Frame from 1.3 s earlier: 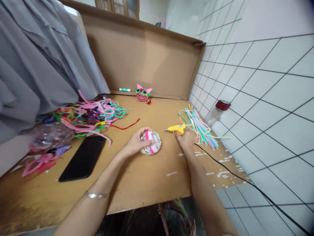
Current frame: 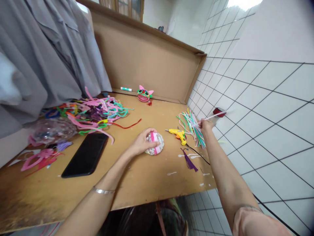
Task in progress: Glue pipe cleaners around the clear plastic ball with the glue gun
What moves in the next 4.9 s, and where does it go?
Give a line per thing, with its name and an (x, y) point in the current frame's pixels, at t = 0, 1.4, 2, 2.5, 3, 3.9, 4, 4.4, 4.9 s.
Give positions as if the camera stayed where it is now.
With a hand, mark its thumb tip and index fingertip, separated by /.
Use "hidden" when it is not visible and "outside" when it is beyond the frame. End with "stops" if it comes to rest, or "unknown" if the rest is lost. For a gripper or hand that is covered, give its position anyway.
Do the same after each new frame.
clear plastic ball with pink stripes: (154, 143) (146, 142) (145, 144) (146, 142) stops
light pink pipe cleaner: (210, 117) (163, 176) (159, 179) (157, 175) (156, 173) (157, 173) (157, 173) (159, 173) (160, 171)
right hand: (147, 117)/(147, 118) (110, 146)/(107, 145) (107, 149)/(104, 147) (107, 148)/(104, 145) stops

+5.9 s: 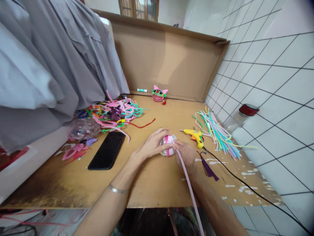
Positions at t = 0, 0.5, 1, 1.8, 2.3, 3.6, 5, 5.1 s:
light pink pipe cleaner: (189, 185) (194, 186) (194, 187) (192, 184) (186, 184) (184, 182) (186, 185) (188, 186)
left hand: (120, 145)/(120, 136) (121, 160)/(121, 136) (117, 158)/(120, 136) (117, 155)/(121, 135) (116, 153)/(121, 135) (117, 151)/(120, 134) stops

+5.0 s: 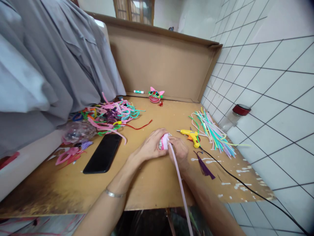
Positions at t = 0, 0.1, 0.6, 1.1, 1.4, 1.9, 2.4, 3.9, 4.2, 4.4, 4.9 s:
yellow glue gun: (192, 136) (192, 136) (192, 136) (192, 136) (192, 136) (192, 136) (192, 136) (188, 134) (190, 133) (190, 133) (188, 128)
right hand: (117, 144)/(114, 142) (118, 144)/(114, 143) (118, 144)/(114, 143) (118, 144)/(114, 143) (118, 144)/(114, 143) (118, 145)/(114, 143) (118, 144)/(114, 142) (132, 137)/(131, 132) (135, 135)/(144, 137) (135, 136)/(144, 137) (138, 134)/(143, 131)

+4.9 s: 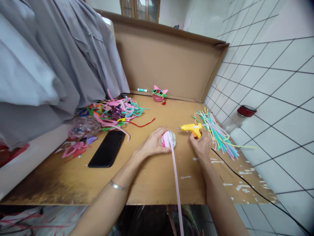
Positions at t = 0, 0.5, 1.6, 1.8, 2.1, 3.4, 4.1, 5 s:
clear plastic ball with pink stripes: (168, 140) (168, 142) (165, 139) (164, 138) (164, 136) (160, 132) (160, 131) (167, 137)
yellow glue gun: (193, 129) (191, 129) (185, 127) (183, 125) (181, 124) (176, 120) (176, 120) hidden
light pink pipe cleaner: (177, 181) (173, 181) (181, 174) (186, 172) (186, 170) (183, 161) (183, 161) (193, 173)

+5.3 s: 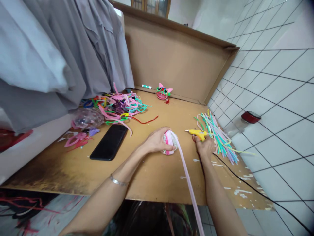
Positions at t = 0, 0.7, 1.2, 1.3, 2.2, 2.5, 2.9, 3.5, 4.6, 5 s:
clear plastic ball with pink stripes: (169, 142) (166, 144) (166, 143) (166, 144) (166, 144) (166, 144) (167, 146) (167, 146) stops
light pink pipe cleaner: (188, 179) (189, 178) (199, 170) (198, 171) (195, 175) (195, 176) (194, 178) (189, 180) (189, 184) (188, 183)

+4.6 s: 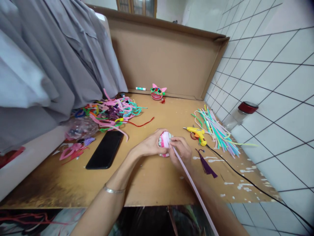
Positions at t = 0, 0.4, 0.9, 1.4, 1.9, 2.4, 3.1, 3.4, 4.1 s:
light pink pipe cleaner: (190, 178) (189, 178) (188, 177) (187, 177) (172, 180) stops
left hand: (115, 151)/(116, 133) (115, 145)/(116, 133) (116, 141)/(116, 133) (115, 141)/(116, 133) (116, 145)/(118, 135) (117, 145)/(119, 135) (117, 145)/(118, 132) (118, 145)/(117, 137) (119, 145)/(119, 141)
right hand: (119, 147)/(116, 145) (118, 146)/(116, 145) (119, 147)/(115, 145) (120, 149)/(114, 145) (126, 142)/(118, 136) (123, 140)/(116, 136) (123, 139)/(117, 136) (123, 139)/(118, 136) (120, 139)/(120, 137)

